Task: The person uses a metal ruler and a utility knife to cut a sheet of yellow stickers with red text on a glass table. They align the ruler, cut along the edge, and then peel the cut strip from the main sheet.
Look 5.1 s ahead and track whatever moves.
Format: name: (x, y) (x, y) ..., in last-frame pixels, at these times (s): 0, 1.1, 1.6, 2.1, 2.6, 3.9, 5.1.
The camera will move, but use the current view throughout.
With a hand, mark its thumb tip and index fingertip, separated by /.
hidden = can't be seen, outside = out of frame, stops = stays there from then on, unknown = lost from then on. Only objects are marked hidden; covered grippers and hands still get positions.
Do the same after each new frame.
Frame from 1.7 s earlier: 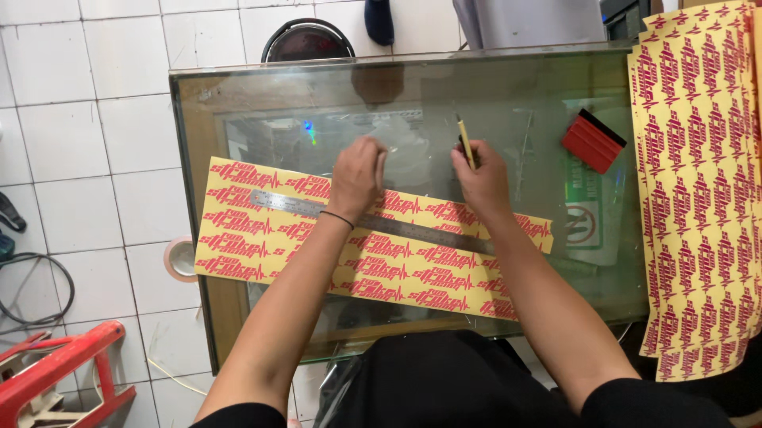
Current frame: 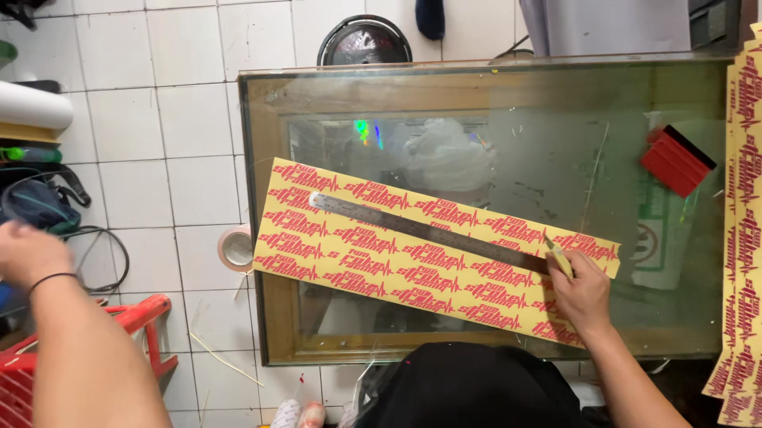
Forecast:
long metal ruler: (441, 235) (462, 237) (469, 245) (476, 227) (508, 229) (522, 224) (520, 224)
yellow utility knife: (560, 258) (620, 291) (617, 281) (620, 242) (619, 217) (605, 219) (597, 231)
yellow sheet of red 'Four Stroke' stickers: (431, 256) (438, 255) (454, 264) (452, 268) stops
right hand: (548, 265)/(553, 267) (612, 303)/(622, 281) (620, 299)/(625, 289) (632, 262)/(623, 241) (634, 236)/(620, 219) (627, 236)/(609, 221) (620, 245)/(601, 230)

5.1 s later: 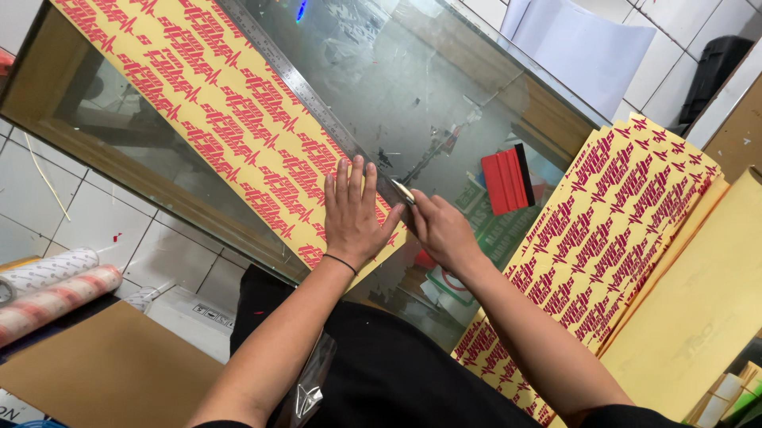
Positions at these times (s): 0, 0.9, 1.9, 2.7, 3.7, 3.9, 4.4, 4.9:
long metal ruler: (339, 134) (319, 106) (331, 101) (360, 129) (358, 139) (359, 131) (362, 131) (365, 134)
yellow utility knife: (406, 195) (430, 235) (417, 261) (319, 275) (363, 244) stops
yellow sheet of red 'Four Stroke' stickers: (236, 119) (233, 111) (153, 99) (165, 104) (165, 105) (173, 101) (172, 105) (176, 107)
left hand: (405, 215)/(374, 172) (393, 256)/(362, 187) (307, 171)/(290, 127) (331, 183)/(352, 131) (337, 186)/(358, 127) stops
right hand: (414, 217)/(411, 199) (422, 265)/(437, 242) (389, 263)/(407, 252) (292, 271)/(329, 274) (310, 249)/(379, 247) stops

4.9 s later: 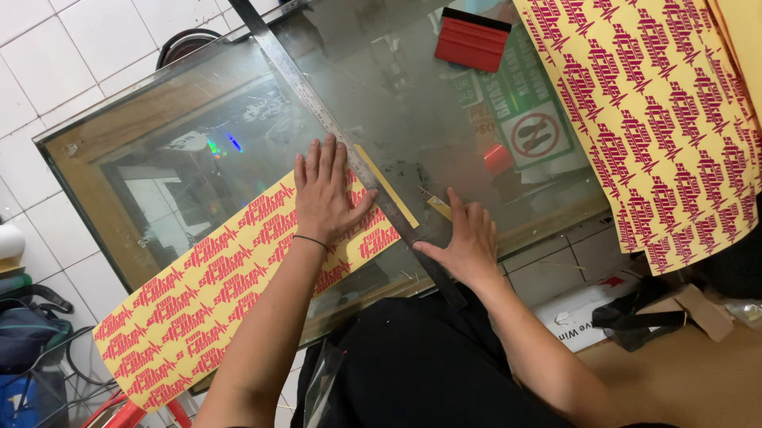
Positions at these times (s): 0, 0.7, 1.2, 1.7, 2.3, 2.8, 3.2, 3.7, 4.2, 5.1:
long metal ruler: (350, 150) (349, 149) (347, 149) (350, 150) (355, 151) (362, 152) (362, 150) (355, 149) (350, 170) (361, 173)
yellow utility knife: (442, 209) (442, 208) (440, 207) (441, 208) (441, 197) (360, 136) (374, 160) (442, 252) (392, 190) (425, 199)
yellow sheet of red 'Four Stroke' stickers: (250, 278) (250, 279) (251, 279) (248, 282) (240, 288) (231, 285) (232, 285) (232, 298) (229, 295) (232, 303)
thin yellow paper strip: hidden hidden hidden hidden hidden hidden hidden (387, 187) (381, 185) (396, 202)
left hand: (379, 198)/(345, 151) (380, 197)/(345, 151) (380, 199)/(346, 152) (388, 208)/(345, 153) (397, 218)/(346, 151) (392, 221)/(345, 153) (387, 218)/(346, 153) (395, 222)/(345, 157) (386, 247)/(334, 183) (381, 250)/(336, 190)
right hand: (418, 253)/(452, 197) (419, 252)/(452, 198) (419, 251)/(452, 198) (418, 253)/(452, 198) (426, 225)/(447, 186) (373, 161)/(372, 148) (387, 193)/(389, 180) (454, 282)/(450, 263) (389, 214)/(403, 199) (433, 225)/(438, 212)

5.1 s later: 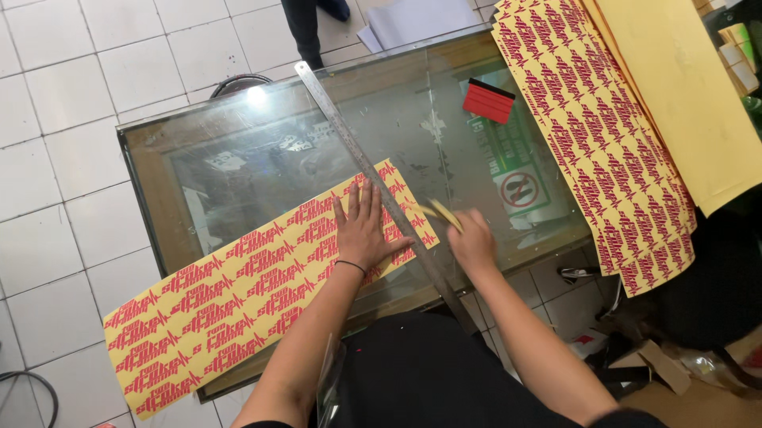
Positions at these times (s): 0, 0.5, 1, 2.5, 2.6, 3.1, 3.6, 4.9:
long metal ruler: (386, 199) (395, 191) (424, 156) (448, 157) stops
yellow utility knife: (448, 215) (520, 301) (493, 217) (478, 204) (477, 203) (482, 204) (479, 206) (466, 236)
yellow sheet of red 'Four Stroke' stickers: (274, 289) (277, 269) (295, 256) (353, 242) (353, 240) (345, 242) (342, 240) (253, 276)
left hand: (418, 247)/(379, 197) (425, 242)/(390, 188) (359, 273)/(315, 254) (202, 341)/(186, 330) (201, 342)/(191, 329) (184, 328)/(184, 332) (182, 322)/(184, 326) unknown
right hand: (455, 237)/(457, 228) (512, 306)/(514, 320) (491, 233)/(501, 221) (481, 221)/(482, 202) (481, 221)/(483, 201) (482, 214)/(482, 207) (479, 219)/(480, 210) (449, 249)/(466, 244)

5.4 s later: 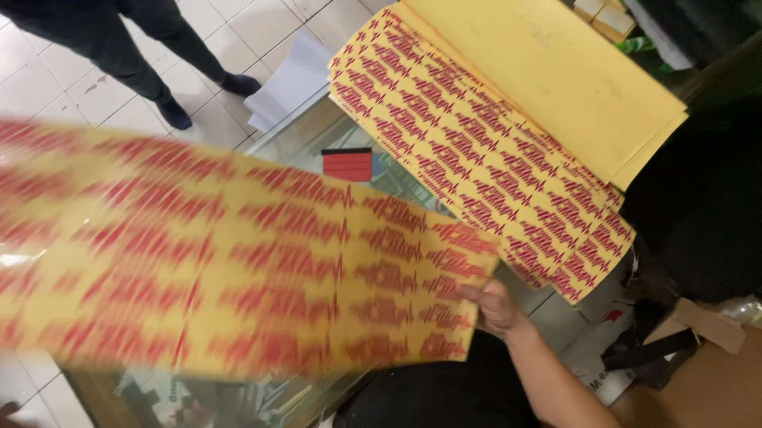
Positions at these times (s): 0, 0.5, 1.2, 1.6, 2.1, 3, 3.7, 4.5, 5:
yellow utility knife: hidden hidden hidden hidden hidden (566, 157) (638, 124) outside outside
yellow sheet of red 'Four Stroke' stickers: (262, 262) (546, 76) outside (456, 72) (458, 119) (424, 168) stops
yellow sheet of red 'RGP 92' stickers: (548, 77) (548, 77) (548, 77) (548, 77) (548, 77) (526, 64) (544, 37) (544, 2) outside
yellow sheets of dark red stickers: (476, 155) (466, 156) (451, 147) (445, 171) (452, 177) hidden hidden hidden hidden
right hand: (453, 292)/(448, 270) (630, 162)/(627, 143) (595, 16)/outside (547, 125)/(545, 104) (549, 170)/(550, 154) (561, 176)/(574, 166) (645, 122)/(640, 115) (703, 6)/(691, 8) outside

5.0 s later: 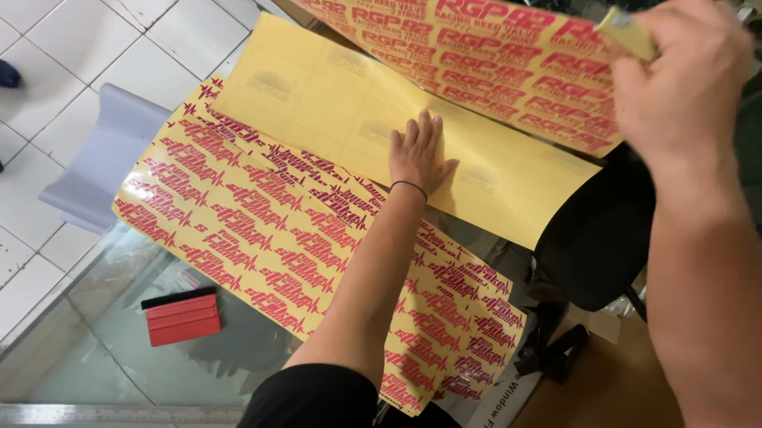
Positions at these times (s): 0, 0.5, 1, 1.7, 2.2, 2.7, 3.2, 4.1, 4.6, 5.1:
yellow utility knife: (629, 36) (673, 248) outside outside (159, 390) (249, 323) (254, 338) stops
yellow sheet of red 'RGP 92' stickers: (488, 53) (477, 166) outside outside outside outside outside outside outside outside
red squeegee with black edge: (182, 316) (182, 316) (182, 316) (182, 316) (182, 316) (182, 316) (176, 306) outside outside outside
left hand: (457, 168)/(438, 123) (459, 158)/(439, 130) (338, 145)/(385, 136) outside outside outside outside outside outside outside

